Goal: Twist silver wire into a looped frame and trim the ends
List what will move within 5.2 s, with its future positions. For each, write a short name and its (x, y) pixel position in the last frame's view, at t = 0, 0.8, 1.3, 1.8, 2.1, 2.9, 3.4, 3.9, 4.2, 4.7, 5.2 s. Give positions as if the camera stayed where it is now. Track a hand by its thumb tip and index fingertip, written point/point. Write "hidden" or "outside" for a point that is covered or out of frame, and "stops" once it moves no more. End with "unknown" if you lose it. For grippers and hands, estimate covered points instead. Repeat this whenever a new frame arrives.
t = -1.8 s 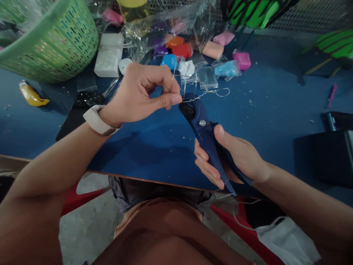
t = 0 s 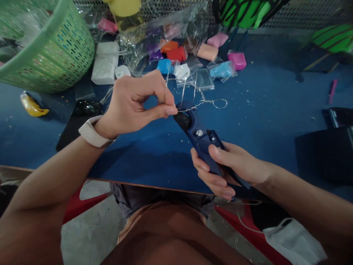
silver wire looped frame: (189, 94) (190, 95) (185, 87) (187, 87) (187, 86) (175, 52) outside (207, 20) (225, 40) (262, 30) (230, 60)
dark blue cutting pliers: (204, 142) (201, 139) (203, 135) (203, 133) (201, 131) (194, 104) (177, 36) (190, 59) (184, 95) (217, 85) (213, 94)
left hand: (180, 116)/(166, 114) (180, 111)/(168, 115) (181, 112)/(167, 110) (177, 109)/(174, 109) (175, 104)/(174, 106) (170, 86)/(168, 66) (185, 50)/(187, 59) unknown
right hand: (207, 138)/(206, 170) (188, 146)/(208, 169) (198, 132)/(186, 153) (194, 146)/(196, 149) (195, 143)/(203, 148) (197, 123)/(199, 112) (171, 67)/(177, 60) (187, 69)/(190, 77) (219, 49)/(228, 53) (270, 7)/(255, 30) (258, 43)/(236, 52)

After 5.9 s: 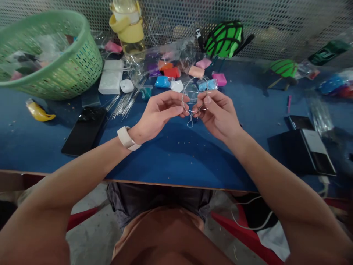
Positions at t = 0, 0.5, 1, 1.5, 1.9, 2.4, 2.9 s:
silver wire looped frame: (191, 97) (194, 98) (191, 97) (190, 99) (187, 102) (186, 102) (185, 106)
left hand: (187, 108)/(189, 103) (192, 112)/(189, 104) (188, 107)/(183, 103) (185, 102)/(181, 104) (189, 105)/(182, 108) (182, 107)/(184, 109) (183, 109)/(186, 112)
right hand: (203, 97)/(197, 98) (205, 96)/(198, 98) (208, 103)/(206, 95) (199, 111)/(201, 102) (195, 116)/(195, 110) (190, 116)/(191, 112) (187, 118)/(189, 113)

